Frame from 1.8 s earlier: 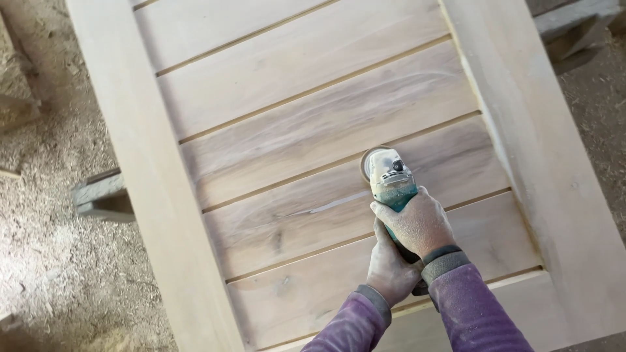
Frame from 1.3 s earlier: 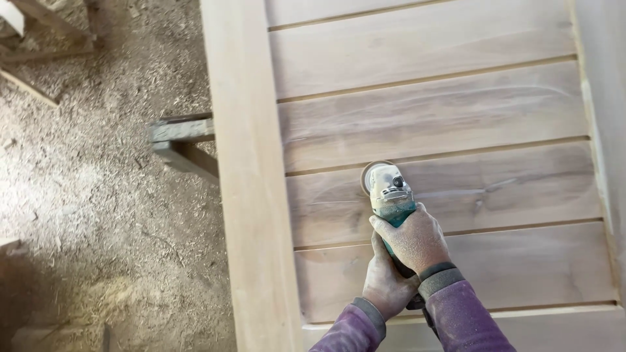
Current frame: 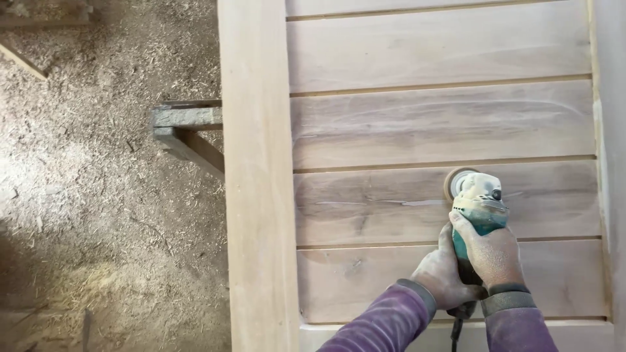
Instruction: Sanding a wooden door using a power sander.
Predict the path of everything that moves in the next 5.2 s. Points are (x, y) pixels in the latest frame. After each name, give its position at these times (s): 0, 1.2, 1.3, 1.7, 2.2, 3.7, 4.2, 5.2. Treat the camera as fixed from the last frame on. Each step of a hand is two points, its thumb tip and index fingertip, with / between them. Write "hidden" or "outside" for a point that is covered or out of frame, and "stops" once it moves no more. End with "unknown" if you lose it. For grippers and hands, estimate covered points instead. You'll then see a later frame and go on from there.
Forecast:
teal and silver power sander: (477, 217) (327, 273) (341, 277) (431, 276) (555, 272) (326, 272) (332, 307) (549, 313)
left hand: (483, 292)/(434, 224) (371, 332)/(337, 285) (382, 333)/(349, 286) (409, 292)/(454, 294) outside/(521, 279) (361, 350)/(325, 291) outside/(340, 328) outside/(502, 323)
right hand: (447, 218)/(467, 220) (308, 287)/(343, 277) (323, 291)/(357, 280) (410, 289)/(445, 285) (528, 278)/(548, 278) (307, 289)/(345, 277) (315, 328)/(350, 315) (518, 311)/(529, 305)

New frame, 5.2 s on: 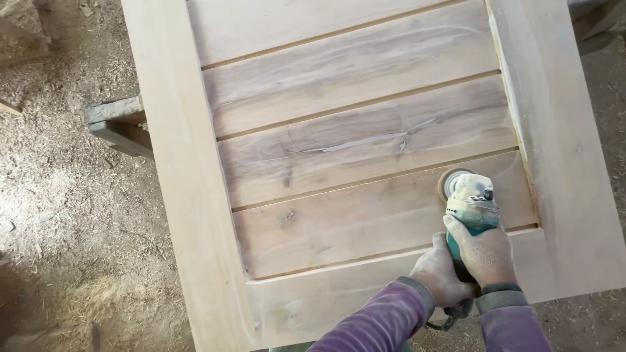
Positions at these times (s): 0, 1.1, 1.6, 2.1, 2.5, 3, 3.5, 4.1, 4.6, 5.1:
teal and silver power sander: (472, 217) (265, 252) (316, 270) (431, 241) (408, 249) (294, 274) (285, 275) (367, 258) (367, 253) (418, 252)
left hand: (479, 287)/(438, 239) (300, 311)/(277, 274) (340, 305)/(341, 281) (454, 309)/(417, 265) (427, 331)/(390, 280) (335, 339)/(307, 296) (336, 328)/(309, 292) (414, 314)/(393, 279) (415, 311)/(384, 277) (475, 301)/(452, 275)
right hand: (443, 220)/(460, 216) (248, 271)/(285, 257) (298, 290)/(331, 275) (407, 252)/(432, 247) (385, 261)/(412, 259) (277, 295)/(312, 277) (267, 300)/(299, 279) (348, 279)/(380, 263) (352, 273)/(376, 258) (411, 272)/(433, 252)

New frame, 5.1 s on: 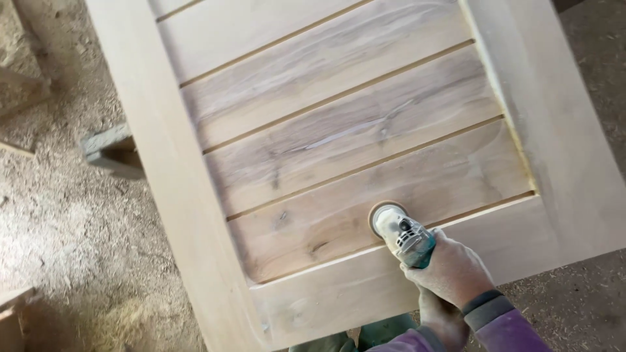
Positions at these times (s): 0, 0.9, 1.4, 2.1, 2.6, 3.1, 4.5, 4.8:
teal and silver power sander: (412, 245) (499, 167) (513, 206) (458, 222) (402, 244) (326, 256) (342, 236) (343, 240)
left hand: (477, 291)/(453, 265) (529, 247)/(490, 195) (530, 287)/(492, 227) (474, 305)/(444, 244) (424, 325)/(396, 261) outside/(364, 321) (392, 294)/(371, 261) (420, 293)/(402, 261)
right hand: (403, 268)/(425, 244) (484, 183)/(515, 183) (490, 214)/(520, 223) (436, 231)/(466, 236) (382, 255)/(415, 256) (335, 282)/(355, 265) (335, 254)/(363, 240) (346, 266)/(367, 244)

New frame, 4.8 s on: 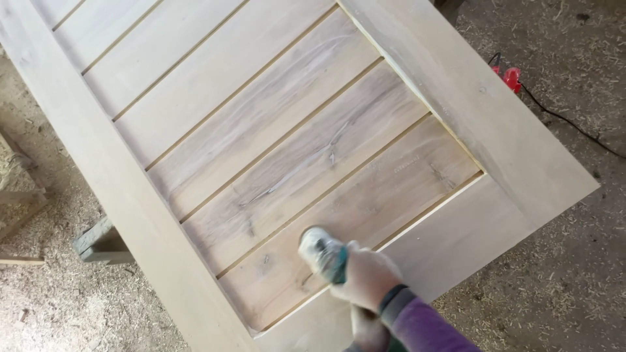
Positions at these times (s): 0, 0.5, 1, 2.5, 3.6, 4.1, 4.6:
teal and silver power sander: (329, 259) (452, 166) (371, 202) (344, 244) (343, 245) (273, 316) (388, 245)
left hand: (412, 293)/(391, 265) (483, 235)/(445, 205) (422, 259)/(382, 226) (222, 314)/(198, 294) (221, 326)/(189, 304) (218, 325)/(190, 300) (286, 261)/(259, 235)
right hand: (333, 283)/(350, 258) (434, 182)/(456, 176) (358, 222)/(386, 207) (325, 262)/(344, 248) (326, 259)/(343, 245) (265, 339)/(291, 310) (369, 262)/(387, 245)

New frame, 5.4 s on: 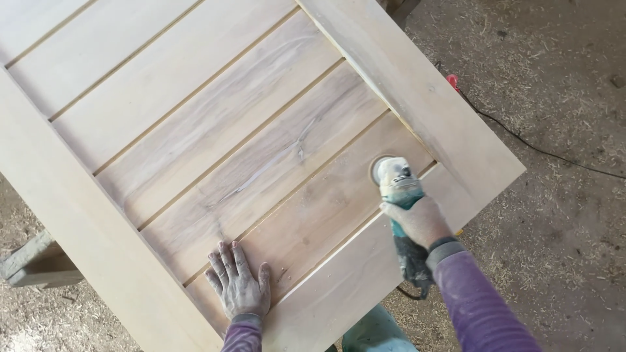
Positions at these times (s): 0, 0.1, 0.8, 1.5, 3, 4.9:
teal and silver power sander: (402, 198) (391, 210) (356, 243) (405, 201) (416, 164) hidden
left hand: (266, 264)/(232, 244) (263, 264)/(231, 244) (248, 274)/(226, 252) unknown
right hand: (386, 209)/(397, 205) (373, 222)/(386, 214) (347, 263)/(367, 246) (390, 216)/(402, 206) (395, 180)/(411, 175) unknown

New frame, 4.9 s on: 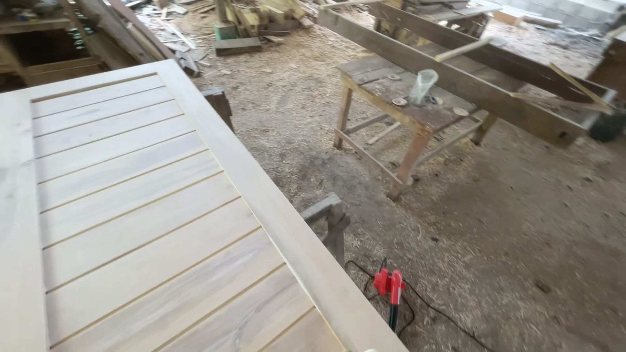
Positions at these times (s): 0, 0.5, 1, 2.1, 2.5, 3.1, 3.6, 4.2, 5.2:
teal and silver power sander: hidden (306, 349) outside outside outside outside outside outside outside

